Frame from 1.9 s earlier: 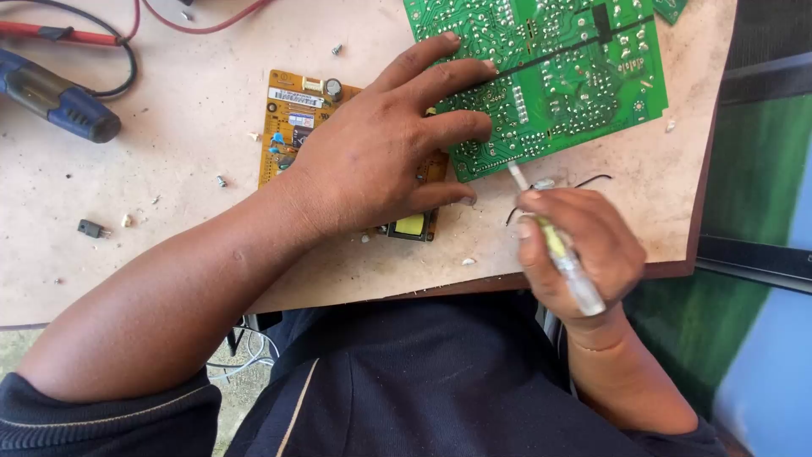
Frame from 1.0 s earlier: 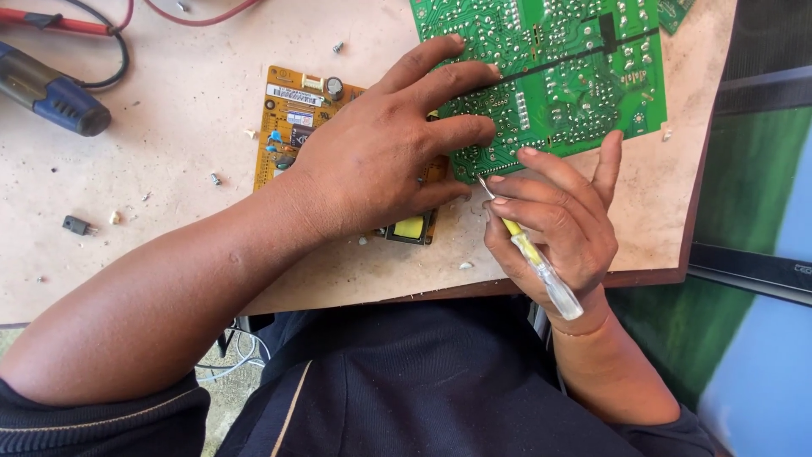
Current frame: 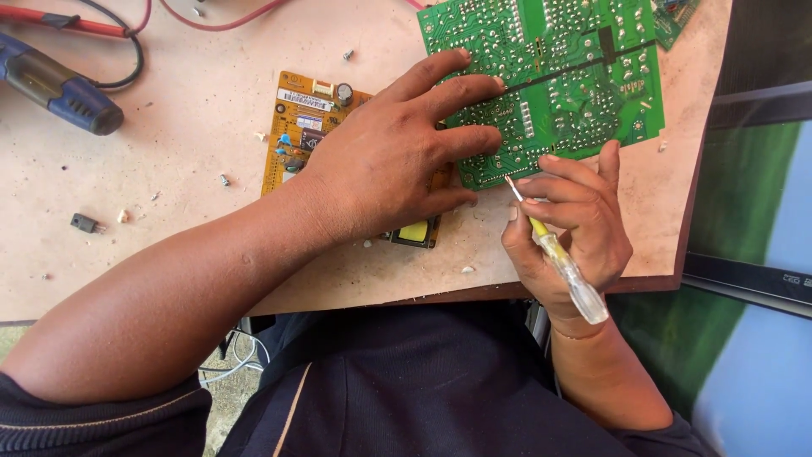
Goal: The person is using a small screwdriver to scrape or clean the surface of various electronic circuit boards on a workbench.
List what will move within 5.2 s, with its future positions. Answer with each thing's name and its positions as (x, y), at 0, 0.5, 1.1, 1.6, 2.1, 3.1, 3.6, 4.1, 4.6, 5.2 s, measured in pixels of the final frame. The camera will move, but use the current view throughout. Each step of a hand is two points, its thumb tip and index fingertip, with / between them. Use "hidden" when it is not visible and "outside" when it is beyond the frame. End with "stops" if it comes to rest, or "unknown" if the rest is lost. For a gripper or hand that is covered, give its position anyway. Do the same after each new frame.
large green circuit board with black stripe: (547, 77) (545, 77) (543, 74) (553, 71) (546, 83) (503, 73) (496, 72) stops
small yellow and clear screwdriver: (553, 249) (534, 253) (595, 240) (751, 180) (696, 136) (619, 201) (614, 202) (608, 201) (597, 221) (609, 203)
left hand: (474, 197)/(487, 148) (474, 195)/(487, 151) (476, 207)/(492, 127) (464, 112)/(455, 25) (455, 93)/outside (461, 100)/outside (465, 148)/outside (468, 202)/outside (472, 198)/outside (474, 197)/outside
right hand: (526, 196)/(534, 213) (501, 210)/(510, 219) (557, 195)/(579, 200) (740, 130)/(735, 117) (613, 119)/(670, 86) (578, 186)/(587, 157) (578, 180)/(582, 159) (569, 179)/(580, 163) (559, 186)/(570, 174) (571, 177)/(581, 160)

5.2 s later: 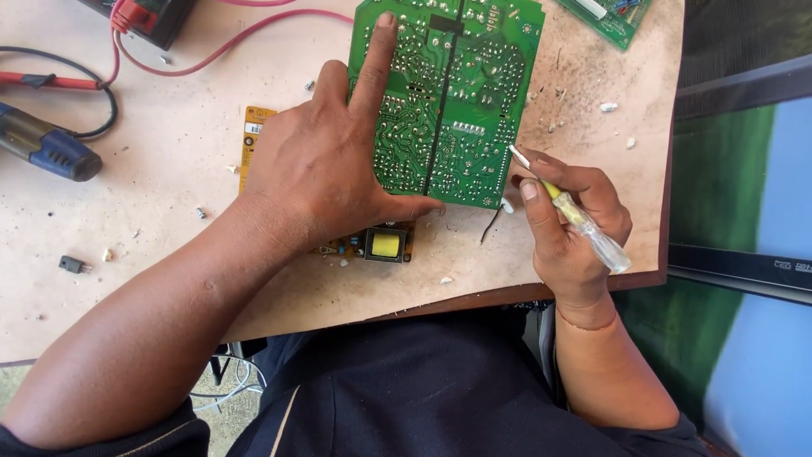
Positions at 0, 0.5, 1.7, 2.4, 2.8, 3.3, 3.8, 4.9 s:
small yellow and clear screwdriver: (568, 208) (572, 209) (565, 210) (567, 208) (572, 208) (573, 225) (577, 235) (573, 244)
right hand: (530, 186)/(538, 168) (536, 184)/(544, 170) (531, 187)/(538, 167) (532, 181)/(538, 166) (537, 183)/(544, 169) (531, 197)/(539, 189) (539, 205)/(541, 198) (532, 207)/(536, 207)

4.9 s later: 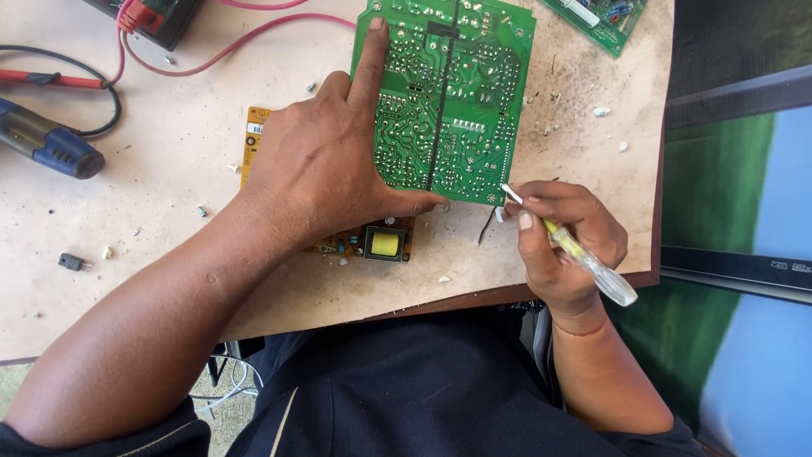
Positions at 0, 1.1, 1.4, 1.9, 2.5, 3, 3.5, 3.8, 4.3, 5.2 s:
small yellow and clear screwdriver: (568, 242) (571, 237) (568, 234) (575, 240) (582, 237) (563, 249) (586, 235) (586, 234) (569, 249) (566, 248)
left hand: (450, 201)/(372, 19) (449, 198)/(373, 19) (449, 195)/(372, 19) (448, 198)/(372, 19) (448, 194)/(370, 19) (449, 195)/(370, 19) (415, 141)/(362, 6) (420, 159)/(361, 2) stops
right hand: (528, 207)/(533, 207) (531, 205)/(537, 201) (530, 203)/(537, 198) (535, 210)/(539, 205) (542, 207)/(552, 195) (527, 211)/(539, 206) (545, 213)/(552, 201) (543, 212)/(549, 199) (529, 223)/(539, 207) (545, 229)/(540, 207)

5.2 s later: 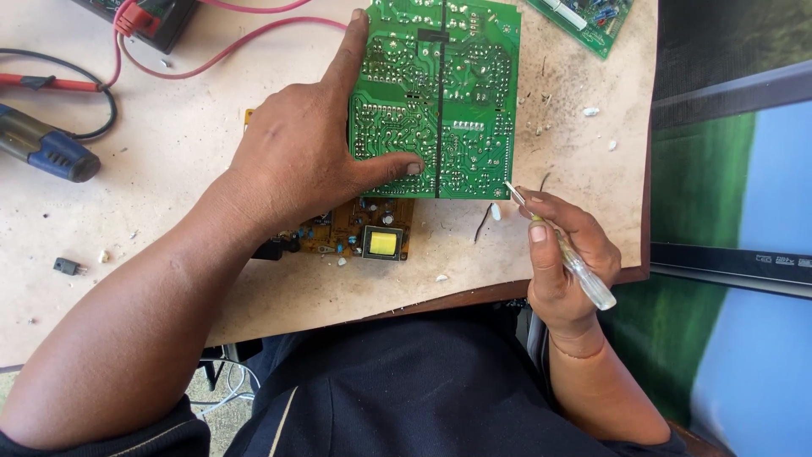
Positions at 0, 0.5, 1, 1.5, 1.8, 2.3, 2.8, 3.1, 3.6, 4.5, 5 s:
left hand: (418, 162)/(358, 8) (418, 160)/(356, 6) (421, 158)/(359, 9) (421, 157)/(358, 10) (422, 157)/(356, 10) (422, 156)/(357, 10) (424, 155)/(356, 11) (426, 155)/(357, 13) (426, 153)/(353, 15) (432, 149)/(353, 16) (433, 149)/(356, 17)
right hand: (539, 225)/(534, 204) (539, 228)/(537, 205) (543, 226)/(537, 203) (543, 242)/(537, 206) (551, 234)/(548, 213) (546, 233)/(548, 221) (548, 235)/(550, 224) (539, 240)/(548, 226) (545, 234)/(554, 221) stops

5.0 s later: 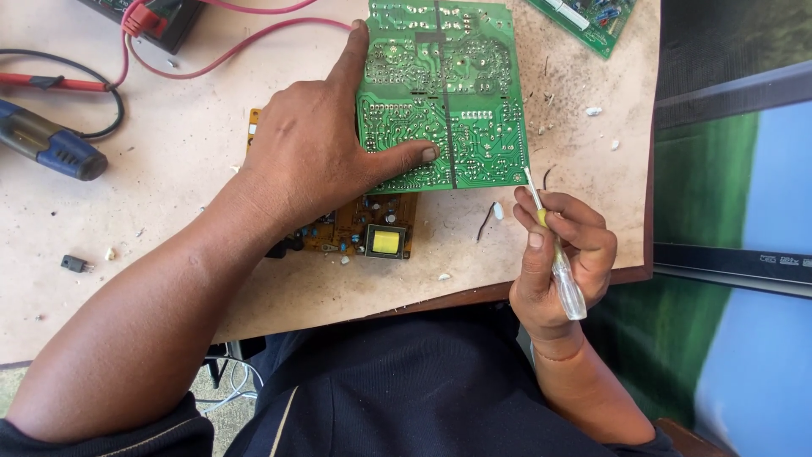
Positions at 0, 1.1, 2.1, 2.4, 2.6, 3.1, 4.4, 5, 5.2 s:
small yellow and clear screwdriver: (552, 241) (548, 244) (552, 243) (561, 240) (559, 239) (551, 241) (547, 239) (637, 259) (654, 219)
left hand: (433, 149)/(357, 20) (431, 153)/(358, 15) (458, 216)/(477, 81) (453, 205)/(470, 102) (458, 203)/(467, 102) (459, 203)/(467, 100) (469, 201)/(468, 101) (464, 199)/(467, 99) (457, 205)/(464, 108)
right hand: (542, 231)/(557, 224) (539, 233)/(550, 225) (529, 228)/(546, 212) (535, 228)/(553, 214) (537, 228)/(554, 214) (527, 230)/(547, 212) (541, 234)/(546, 210) (648, 261)/(633, 221) (631, 231)/(645, 185)

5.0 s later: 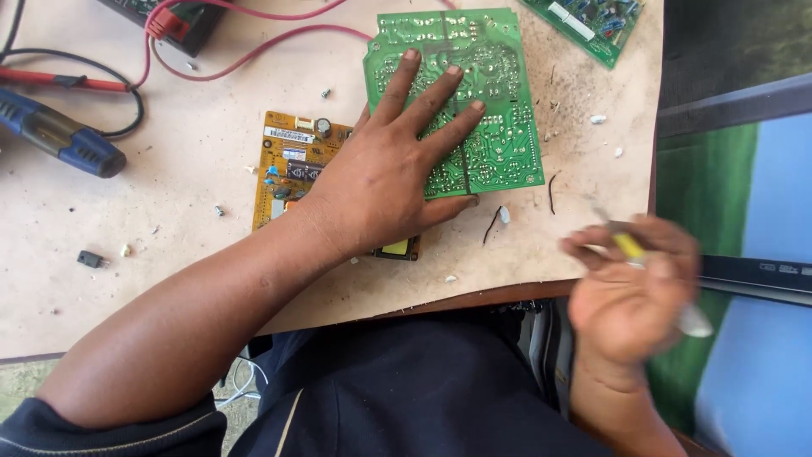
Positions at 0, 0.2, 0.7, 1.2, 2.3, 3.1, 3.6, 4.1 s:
large green circuit board with black stripe: (457, 98) (458, 100) (469, 134) (503, 118) (482, 121) stops
small yellow and clear screwdriver: (644, 261) (661, 222) (546, 218) (508, 211) (490, 206) (474, 217) (479, 213) (487, 212)
left hand: (475, 201)/(480, 104) (468, 207)/(478, 112) (436, 204)/(458, 98) (431, 139)/(422, 50) (409, 142)/(433, 90) stops
right hand: (656, 263)/(641, 224) (638, 234)/(652, 189) (519, 198)/(519, 203) (478, 174)/(489, 169) (473, 208)/(472, 189) (465, 221)/(465, 196) (468, 223)/(482, 209) (482, 224)/(495, 205)

